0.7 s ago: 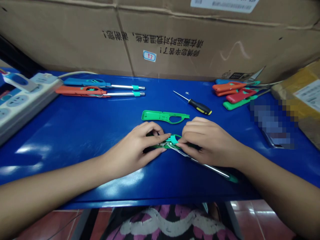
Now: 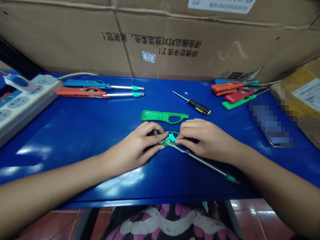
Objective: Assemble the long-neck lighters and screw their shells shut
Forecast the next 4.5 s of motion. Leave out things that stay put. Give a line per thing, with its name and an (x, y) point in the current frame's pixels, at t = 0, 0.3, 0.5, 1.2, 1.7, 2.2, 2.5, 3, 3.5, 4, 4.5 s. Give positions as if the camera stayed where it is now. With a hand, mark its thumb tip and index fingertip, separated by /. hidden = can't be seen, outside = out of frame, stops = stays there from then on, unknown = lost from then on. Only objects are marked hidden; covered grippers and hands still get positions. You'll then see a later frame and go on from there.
green long-neck lighter body: (164, 141) (164, 141) (164, 141) (163, 140) (162, 139) (161, 139) (161, 139) (161, 137) (157, 132) (159, 132) (159, 133)
left hand: (163, 146)/(173, 137) (162, 146)/(170, 137) (163, 145)/(171, 136) (162, 144)/(170, 132) (161, 142)/(164, 136) (161, 140)/(162, 135) (162, 142)/(165, 131) (163, 138)/(163, 125) (160, 132)/(162, 125) stops
right hand: (177, 141)/(180, 144) (176, 140)/(180, 144) (175, 140)/(180, 144) (173, 146)/(177, 139) (173, 147)/(173, 133) (174, 145)/(171, 139) (172, 146)/(171, 138) (172, 144)/(170, 130) (182, 150)/(186, 147) (185, 136)/(185, 139) (182, 135)/(179, 137)

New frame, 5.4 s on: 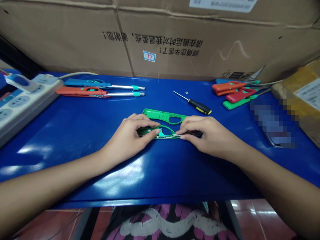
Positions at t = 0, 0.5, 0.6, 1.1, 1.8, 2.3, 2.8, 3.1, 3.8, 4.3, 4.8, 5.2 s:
green long-neck lighter body: (160, 133) (161, 134) (161, 134) (164, 134) (167, 133) (166, 133) (165, 134) (166, 133) (168, 134) (166, 133) (167, 133) (169, 134)
left hand: (161, 131)/(162, 127) (161, 132)/(163, 127) (161, 132)/(163, 127) (162, 143)/(166, 139) (162, 141)/(163, 137) (162, 139)/(163, 139) (161, 153)/(168, 143) (161, 149)/(168, 141) (163, 149)/(169, 141) (162, 153)/(169, 142) stops
right hand: (181, 134)/(176, 138) (177, 136)/(178, 139) (173, 139)/(178, 137) (174, 141)/(183, 138) (175, 137)/(176, 138) (172, 137)/(175, 140) (176, 136)/(174, 139) (178, 136)/(175, 140) (179, 134)/(176, 135) (180, 133)/(176, 136) (184, 132)/(184, 135) (184, 134)/(187, 138)

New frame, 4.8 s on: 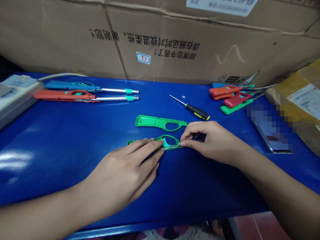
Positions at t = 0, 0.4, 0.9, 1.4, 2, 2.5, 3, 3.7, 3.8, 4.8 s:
green long-neck lighter body: (164, 143) (166, 144) (165, 147) (159, 147) (162, 145) (162, 145) (164, 149) (163, 146) stops
green shell cover half: (160, 123) (160, 123) (160, 123) (160, 123) (161, 123) (164, 130) (162, 144) stops
left hand: (158, 165)/(166, 152) (158, 166)/(167, 153) (151, 156)/(162, 149) (145, 151)/(150, 149) (142, 126)/(142, 113) (138, 131)/(136, 125) (147, 157)/(159, 140) (150, 155)/(158, 142) (150, 155)/(157, 142) (153, 155)/(156, 146)
right hand: (182, 141)/(183, 145) (182, 143)/(186, 147) (181, 147)/(188, 150) (182, 148)/(188, 150) (188, 123)/(185, 120) (186, 138)/(187, 136) (189, 151)/(195, 148) (184, 155)/(181, 141) (181, 154)/(175, 141) (174, 150)/(169, 142)

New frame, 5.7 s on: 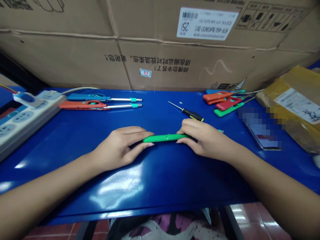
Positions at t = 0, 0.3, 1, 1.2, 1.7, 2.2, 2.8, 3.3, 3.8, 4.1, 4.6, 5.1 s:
green long-neck lighter body: (164, 138) (162, 138) (164, 143) (161, 138) (159, 135) (158, 131) (163, 145) (157, 129) (154, 121) (156, 131) (153, 132) (152, 132)
green shell cover half: (164, 137) (162, 138) (164, 142) (161, 138) (160, 136) (158, 131) (163, 146) (157, 130) (154, 121) (156, 131) (152, 132) (153, 132)
left hand: (152, 144)/(158, 137) (153, 133)/(156, 132) (157, 149)/(164, 140) (152, 145)/(158, 136) (149, 140)/(155, 132) (150, 129)/(150, 125) (160, 151)/(165, 142) (142, 129)/(146, 126) (141, 120)/(141, 120) (146, 130)/(147, 128) (152, 135)/(151, 129) (151, 135)/(150, 137)
right hand: (179, 139)/(179, 139) (174, 145)/(170, 135) (172, 150)/(167, 142) (178, 144)/(170, 135) (181, 138)/(183, 140) (177, 137)/(184, 138) (169, 148)/(170, 148) (183, 139)/(179, 125) (195, 126)/(196, 126) (179, 137)/(178, 136) (178, 136)/(176, 132) (182, 135)/(177, 132)

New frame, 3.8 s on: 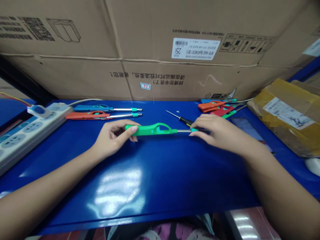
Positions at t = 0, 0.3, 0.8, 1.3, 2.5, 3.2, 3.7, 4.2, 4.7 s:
green long-neck lighter body: (153, 129) (155, 138) (152, 139) (151, 139) (158, 142) (189, 122) (218, 106) (214, 108) (208, 110)
green shell cover half: (153, 129) (155, 138) (152, 139) (151, 139) (158, 142) (185, 125) (215, 108) (212, 109) (208, 110)
orange shell cover half: (87, 115) (87, 115) (87, 115) (87, 115) (87, 115) (87, 115) (66, 115) (106, 123) (138, 183)
orange shell base half: (89, 117) (89, 117) (89, 117) (89, 117) (89, 117) (89, 117) (105, 116) (108, 125) (149, 180)
lighter mechanism with metal neck and teal trigger: (123, 116) (123, 116) (123, 116) (123, 116) (123, 116) (123, 116) (121, 115) (125, 120) (169, 160)
left hand: (141, 128)/(141, 128) (145, 137)/(147, 135) (151, 141)/(151, 136) (150, 142)/(149, 144) (157, 138)/(153, 151) (149, 138)/(144, 148) (102, 120)/(106, 115) (105, 127)/(112, 123) (153, 178)/(161, 150)
right hand: (191, 133)/(192, 133) (176, 144)/(175, 142) (175, 143)/(174, 139) (179, 141)/(174, 139) (170, 144)/(163, 132) (187, 115)/(188, 127) (215, 101)/(214, 103) unknown

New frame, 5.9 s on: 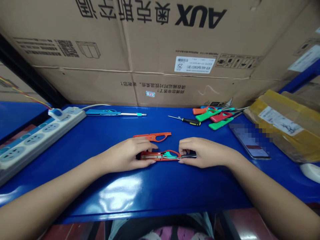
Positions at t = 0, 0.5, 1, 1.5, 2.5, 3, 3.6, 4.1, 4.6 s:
orange shell base half: (158, 157) (161, 149) (162, 148) (162, 160) (160, 157) (160, 157) (165, 165) stops
lighter mechanism with metal neck and teal trigger: (174, 157) (171, 150) (170, 148) (168, 146) (167, 141) (167, 142) (168, 142) (167, 142) (168, 139)
left hand: (153, 161)/(159, 151) (153, 154)/(158, 145) (155, 154)/(159, 146) (156, 168)/(163, 156) (151, 144)/(154, 142) (155, 158)/(152, 150) (155, 152)/(156, 148) (152, 144)/(152, 143) (152, 145)/(155, 141)
right hand: (181, 161)/(184, 159) (178, 152)/(174, 147) (176, 156)/(172, 155) (178, 159)/(183, 155) (180, 143)/(181, 141) (182, 144)/(180, 141) (183, 136)/(182, 138) (180, 145)/(180, 144) (186, 142)/(186, 144)

